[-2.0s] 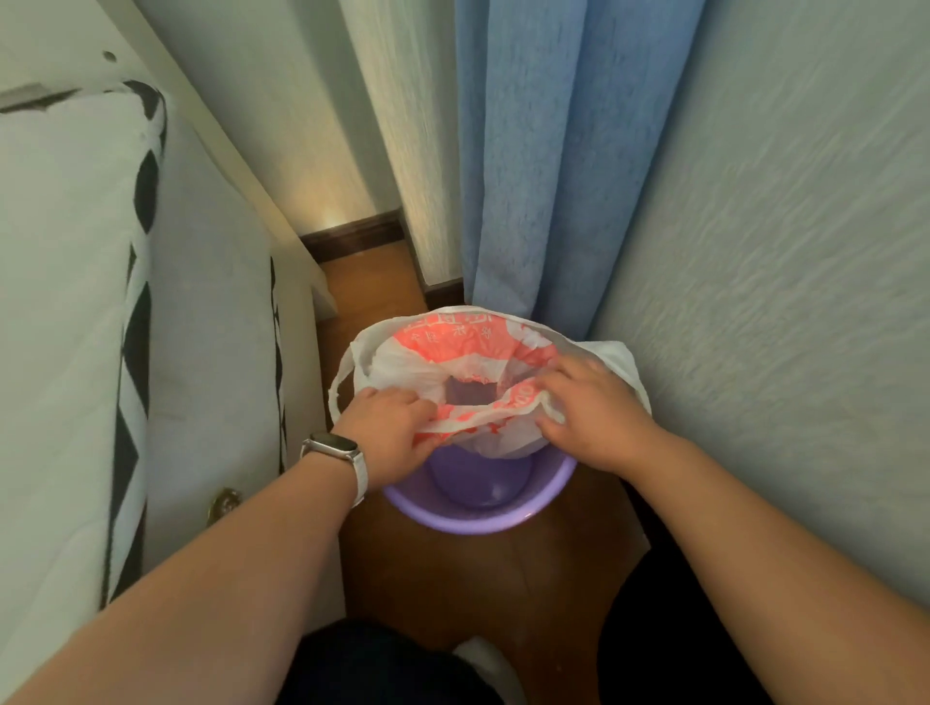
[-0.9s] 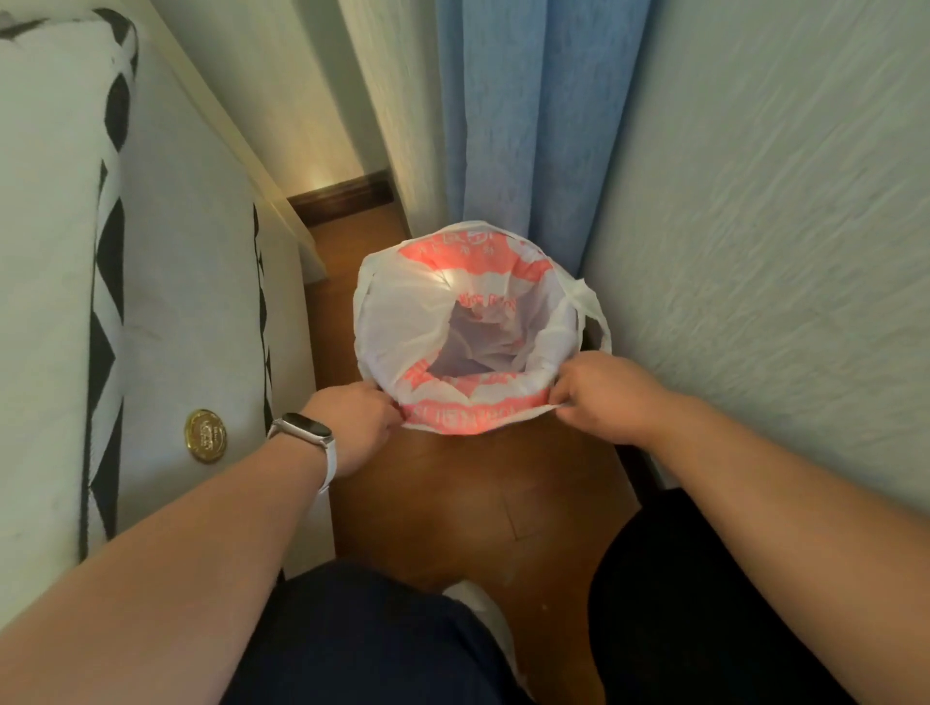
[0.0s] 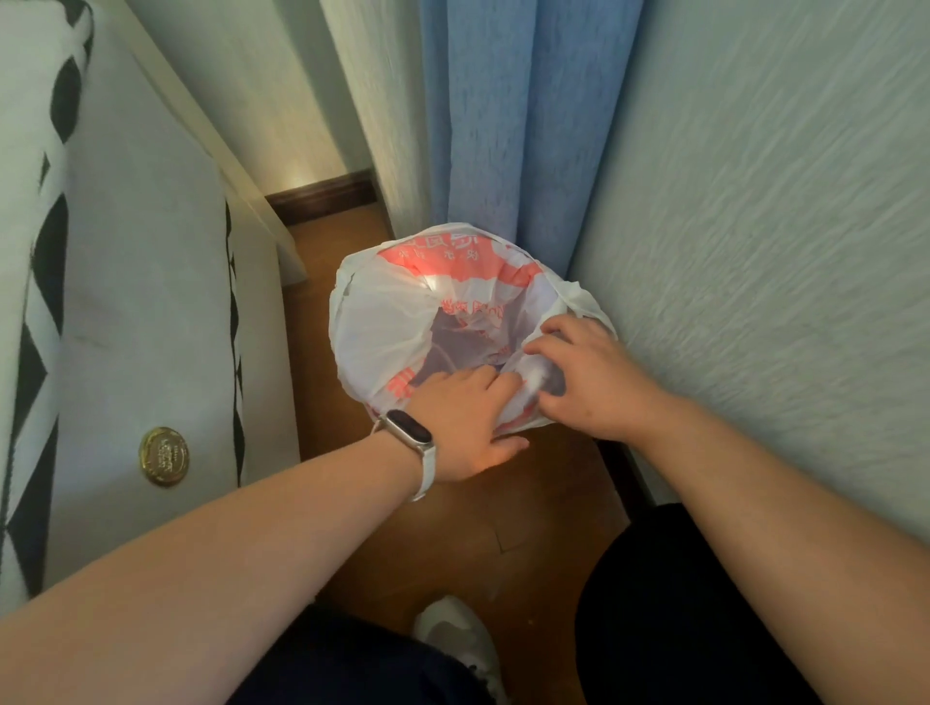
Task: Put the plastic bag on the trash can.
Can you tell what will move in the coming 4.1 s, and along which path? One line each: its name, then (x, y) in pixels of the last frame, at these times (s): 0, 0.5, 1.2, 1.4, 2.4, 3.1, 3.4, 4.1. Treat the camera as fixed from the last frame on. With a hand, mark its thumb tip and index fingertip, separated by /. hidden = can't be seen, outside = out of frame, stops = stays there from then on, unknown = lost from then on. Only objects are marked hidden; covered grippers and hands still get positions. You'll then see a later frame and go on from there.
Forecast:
white plastic bag with red print: (462, 320) (452, 296) (501, 241) (495, 240) (505, 221) (489, 224) (509, 223) (497, 209)
purple perforated trash can: (465, 349) (462, 321) (469, 295) (473, 280) (494, 259) (476, 269) (507, 249) (501, 257)
left hand: (532, 433)/(520, 381) (494, 371)/(498, 346) (477, 235)/(473, 227) (497, 247)/(478, 228) (493, 234)/(482, 207) (453, 205)/(441, 234) (496, 237)/(493, 199) (446, 200)/(445, 213)
right hand: (538, 394)/(526, 352) (510, 371)/(513, 328) (518, 245)/(540, 208) (516, 244)/(540, 212) (525, 232)/(545, 222) (530, 235)/(547, 216) (527, 232)/(553, 224) (533, 232)/(529, 236)

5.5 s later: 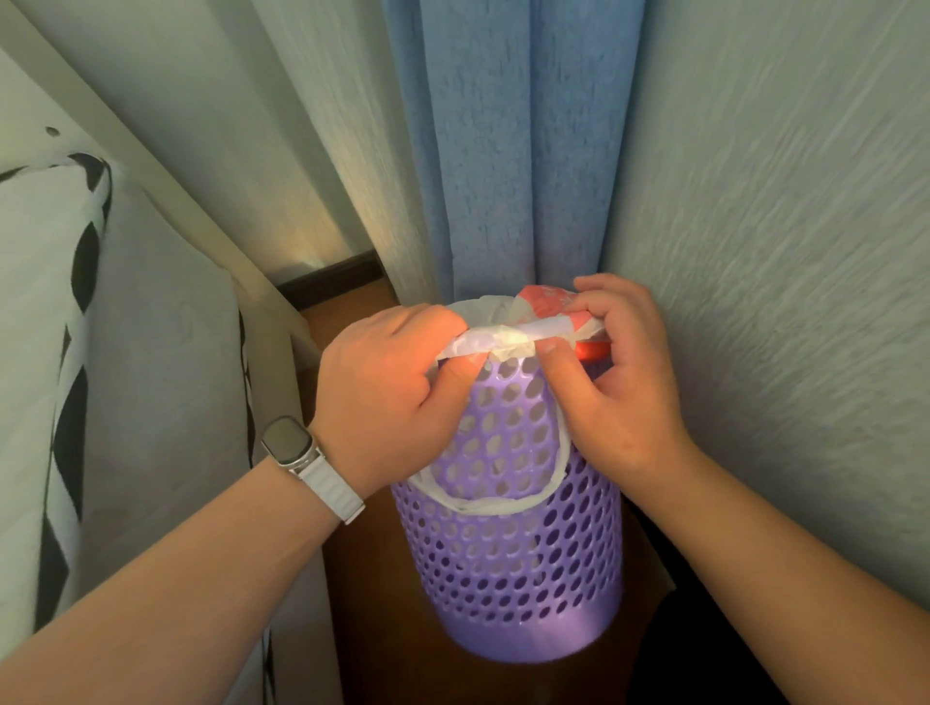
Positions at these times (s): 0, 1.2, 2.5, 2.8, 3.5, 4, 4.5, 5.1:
white plastic bag with red print: (506, 330) (514, 333) (513, 331) (503, 330) (510, 334) (515, 322) (531, 329) (520, 320)
purple perforated trash can: (506, 494) (509, 490) (499, 494) (492, 509) (497, 498) (511, 482) (507, 502) (511, 492)
left hand: (465, 331)/(452, 347) (508, 357)/(491, 328) (498, 335)/(476, 333) (458, 328)/(436, 350) (490, 336)/(472, 340) (463, 332)/(444, 352) (498, 346)/(501, 327) (469, 325)/(463, 332)
right hand: (550, 337)/(553, 304) (537, 346)/(555, 330) (528, 346)/(548, 325) (537, 345)/(542, 308) (529, 346)/(535, 324) (559, 328)/(563, 290) (524, 347)/(530, 314) (559, 325)/(568, 309)

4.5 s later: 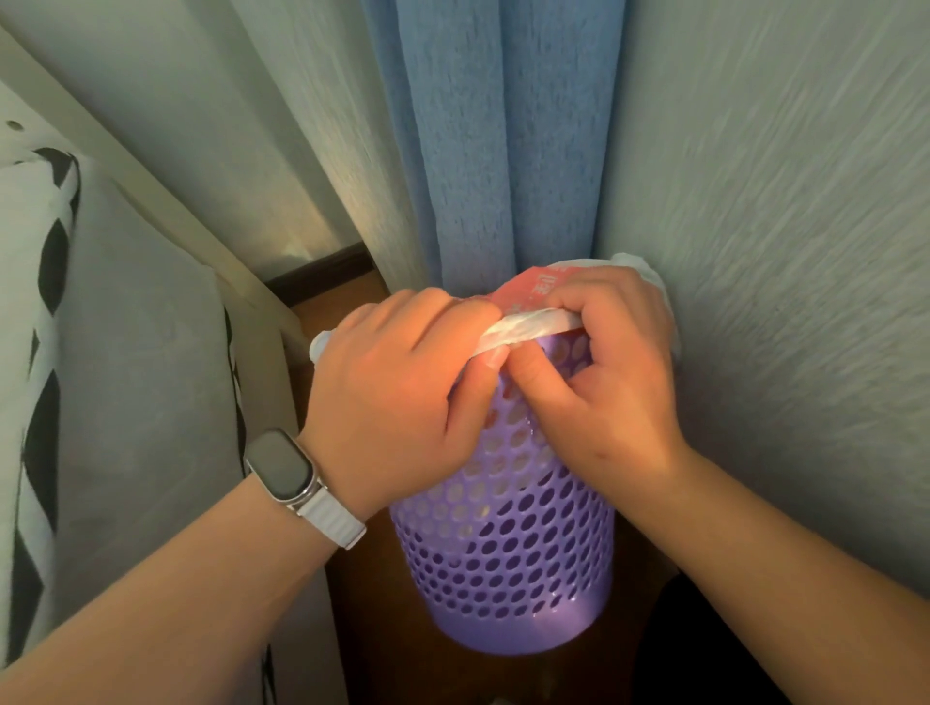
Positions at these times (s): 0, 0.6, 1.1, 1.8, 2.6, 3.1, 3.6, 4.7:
white plastic bag with red print: (523, 315) (511, 306) (530, 310) (512, 295) (495, 323) (500, 310) (504, 310) (525, 313)
purple perforated trash can: (503, 497) (507, 486) (504, 493) (498, 470) (467, 484) (506, 479) (500, 482) (502, 487)
left hand: (489, 335)/(491, 314) (457, 313)/(452, 321) (504, 328)/(508, 306) (451, 318)/(470, 291) (481, 343)/(422, 365) (455, 325)/(405, 355) (465, 328)/(445, 345) (490, 327)/(484, 315)
right hand: (516, 334)/(521, 299) (552, 310)/(561, 294) (526, 333)/(544, 288) (547, 321)/(544, 326) (527, 329)/(540, 304) (556, 312)/(568, 279) (525, 332)/(546, 292) (520, 328)/(539, 310)

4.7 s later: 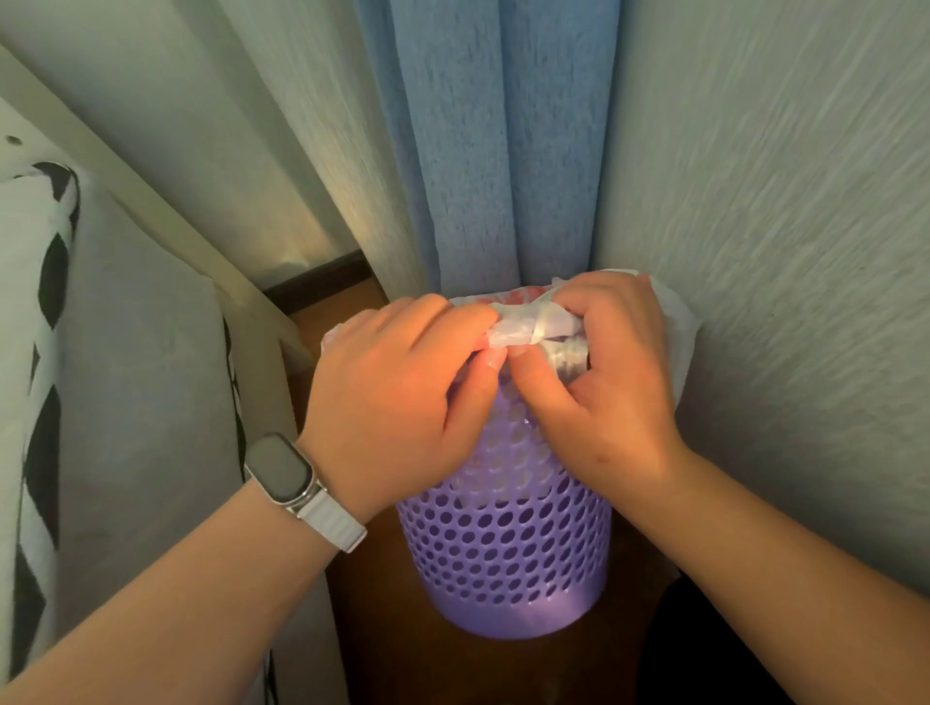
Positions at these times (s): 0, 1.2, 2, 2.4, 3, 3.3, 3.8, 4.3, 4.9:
white plastic bag with red print: (523, 321) (500, 329) (502, 328) (499, 320) (508, 315) (512, 324) (504, 316) (507, 325) (511, 332)
purple perforated trash can: (503, 494) (497, 503) (515, 496) (494, 477) (517, 481) (518, 495) (502, 473) (519, 497) (526, 503)
left hand: (488, 335)/(482, 323) (460, 326)/(450, 343) (483, 348)/(467, 313) (448, 335)/(439, 338) (462, 339)/(445, 325) (500, 334)/(493, 321) (447, 328)/(446, 324) (489, 330)/(471, 318) (463, 341)/(488, 304)
right hand: (518, 336)/(536, 317) (517, 340)/(529, 316) (542, 328)/(558, 306) (534, 331)/(537, 290) (550, 317)/(569, 293) (526, 333)/(556, 299) (550, 317)/(554, 271) (532, 330)/(549, 309) (531, 340)/(552, 318)

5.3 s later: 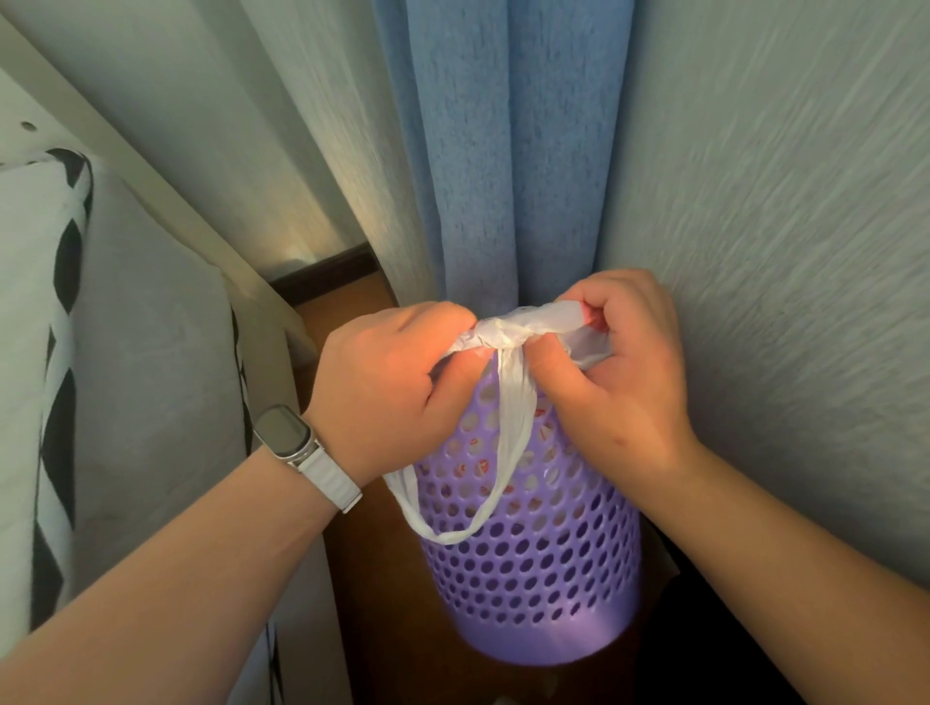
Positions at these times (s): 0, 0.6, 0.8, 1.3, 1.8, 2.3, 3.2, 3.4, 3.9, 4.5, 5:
purple perforated trash can: (526, 500) (524, 484) (540, 481) (508, 490) (527, 486) (513, 492) (515, 486) (507, 491) (518, 487) (504, 481) (522, 478)
left hand: (471, 330)/(462, 339) (457, 324)/(447, 338) (488, 339)/(488, 302) (478, 325)/(467, 331) (472, 324)/(458, 326) (496, 330)/(485, 324) (507, 340)/(503, 309) (488, 347)/(488, 334) (473, 331)/(474, 330) (477, 328)/(477, 324) (472, 328)/(468, 314)
right hand: (536, 333)/(556, 311) (570, 308)/(572, 300) (563, 317)/(572, 305) (532, 327)/(542, 301) (561, 313)/(572, 293) (522, 335)/(544, 319) (532, 336)/(547, 318) (521, 343)/(532, 317) (565, 320)/(575, 297) (531, 335)/(546, 301) (572, 311)/(585, 300)

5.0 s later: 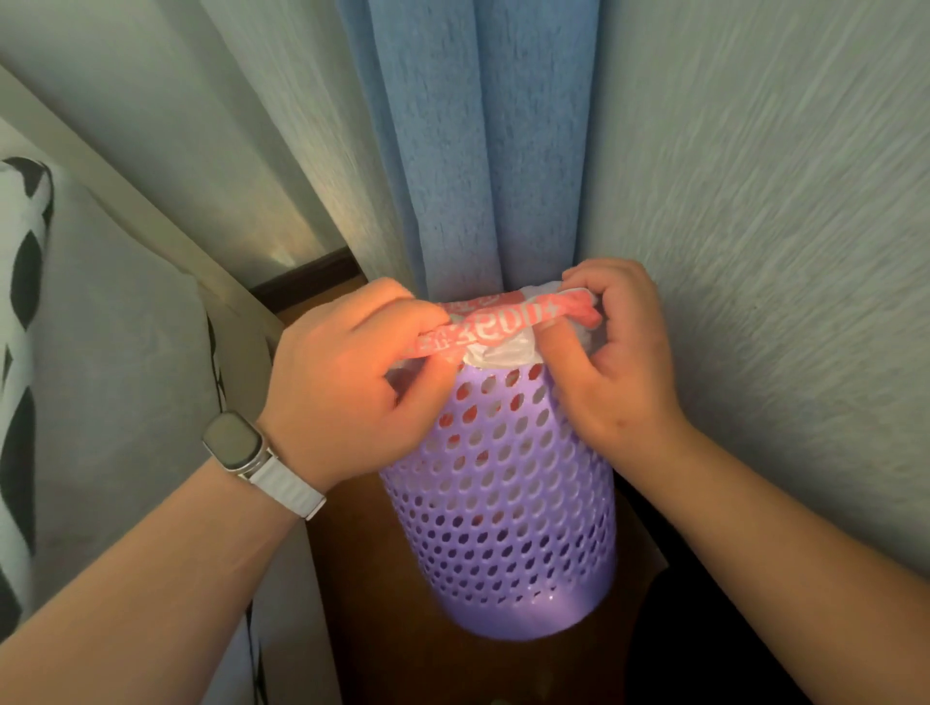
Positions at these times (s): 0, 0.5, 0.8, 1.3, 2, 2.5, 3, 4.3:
white plastic bag with red print: (500, 321) (496, 326) (494, 324) (514, 319) (498, 324) (494, 349) (464, 348) (423, 419)
purple perforated trash can: (503, 483) (488, 486) (489, 482) (501, 485) (496, 467) (500, 481) (467, 459) (427, 450)
left hand: (447, 332)/(443, 318) (461, 325)/(453, 326) (433, 316)/(435, 322) (485, 340)/(487, 306) (451, 339)/(450, 333) (466, 367)/(439, 374) (453, 388)/(431, 391) (433, 540)/(430, 504)
right hand: (548, 312)/(561, 301) (509, 334)/(522, 301) (535, 320)/(543, 278) (519, 326)/(536, 315) (530, 328)/(539, 312) (504, 360)/(513, 323) (498, 392)/(512, 379) (478, 528)/(479, 492)

